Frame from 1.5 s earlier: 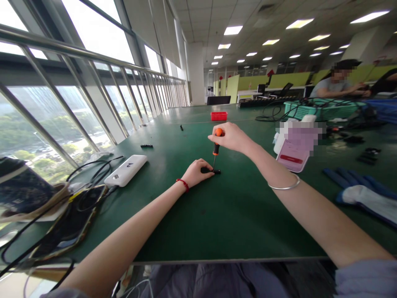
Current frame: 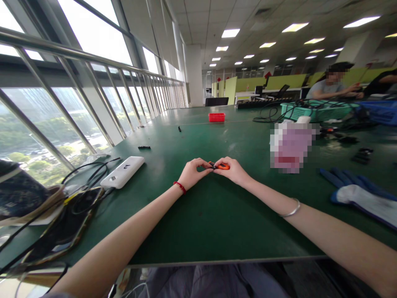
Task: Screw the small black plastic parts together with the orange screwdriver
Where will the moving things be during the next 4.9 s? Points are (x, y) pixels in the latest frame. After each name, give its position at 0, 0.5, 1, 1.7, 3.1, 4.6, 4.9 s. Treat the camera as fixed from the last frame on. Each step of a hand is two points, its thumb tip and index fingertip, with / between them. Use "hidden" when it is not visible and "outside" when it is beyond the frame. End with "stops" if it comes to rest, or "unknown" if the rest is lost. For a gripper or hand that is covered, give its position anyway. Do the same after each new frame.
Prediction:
orange and black screwdriver: (215, 166) (214, 167) (215, 167) (215, 167) (232, 161) (233, 161) (224, 163)
right hand: (214, 171)/(215, 168) (214, 175)/(213, 173) (213, 174)/(214, 171) (214, 176)/(214, 172) (229, 150)/(234, 159) (229, 156)/(228, 162) (219, 169)/(217, 166)

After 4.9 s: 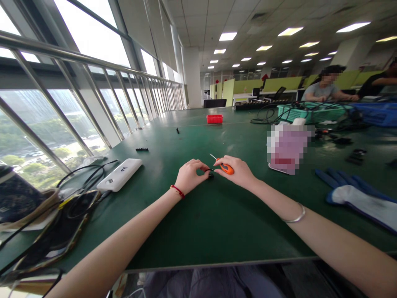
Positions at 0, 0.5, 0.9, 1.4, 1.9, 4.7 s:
small black plastic part: (208, 174) (209, 173) (209, 176) (207, 177) (152, 159) (143, 169)
left hand: (208, 172)/(208, 172) (213, 177)/(211, 176) (213, 181)/(212, 180) (211, 180)/(210, 179) (156, 162)/(153, 161) (149, 165)/(141, 167)

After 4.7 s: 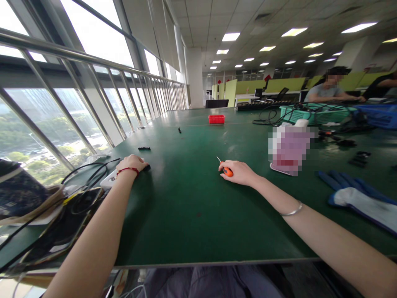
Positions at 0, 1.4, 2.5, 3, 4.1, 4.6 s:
orange and black screwdriver: (225, 168) (234, 164) (232, 160) stops
small black plastic part: (146, 167) (210, 177) (211, 176) (210, 176) (209, 174) (209, 172)
left hand: (151, 164)/(144, 166) (213, 179)/(214, 177) (213, 179)/(214, 177) (213, 178)/(214, 176) (212, 177)/(214, 176) (211, 175)/(212, 174)
right hand: (223, 176)/(221, 173) (233, 157)/(237, 164) (233, 151)/(236, 152) (229, 153)/(232, 157) (229, 151)/(232, 151) (228, 153)/(230, 152)

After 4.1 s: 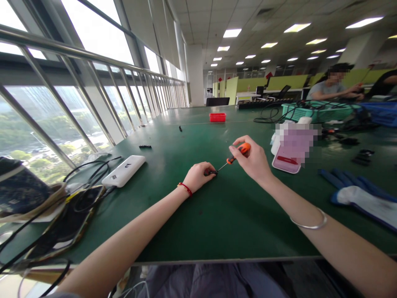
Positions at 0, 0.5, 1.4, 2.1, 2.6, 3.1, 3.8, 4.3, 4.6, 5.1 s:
orange and black screwdriver: (233, 158) (233, 159) (222, 140) (225, 141) (225, 142) (225, 142) (227, 145) (223, 142) stops
small black plastic part: (211, 172) (210, 170) (210, 160) stops
left hand: (214, 175)/(215, 174) (212, 173)/(213, 172) (212, 162)/(213, 161) stops
right hand: (232, 149)/(235, 149) (230, 151)/(232, 150) (220, 131)/(221, 132) (223, 132)/(225, 134) (224, 134)/(226, 133) (223, 132)/(227, 138) (224, 137)/(230, 142) (222, 134)/(222, 132) (220, 133)/(222, 135) (220, 132)/(222, 137)

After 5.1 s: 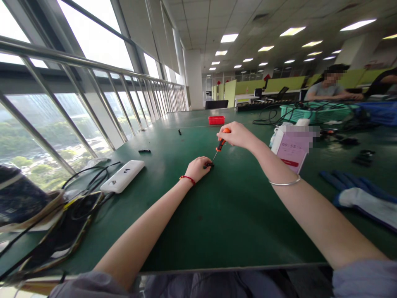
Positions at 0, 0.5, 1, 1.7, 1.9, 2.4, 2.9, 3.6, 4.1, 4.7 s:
orange and black screwdriver: (220, 145) (217, 147) (217, 147) (216, 148) (217, 147) (216, 148) (211, 149) (227, 136) (221, 161) (218, 161)
right hand: (218, 136)/(220, 141) (215, 138)/(218, 144) (215, 138)/(218, 143) (216, 142)/(216, 144) (216, 141)/(217, 144) (212, 140)/(215, 145) (209, 144)/(209, 139) (224, 140)/(225, 138) (217, 171)/(217, 163) (229, 165)/(216, 161)

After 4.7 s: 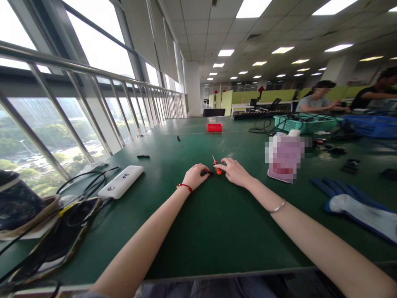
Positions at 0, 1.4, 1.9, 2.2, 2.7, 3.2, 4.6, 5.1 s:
orange and black screwdriver: (217, 167) hidden (217, 166) (217, 166) (217, 166) (219, 165) (219, 157) (215, 158)

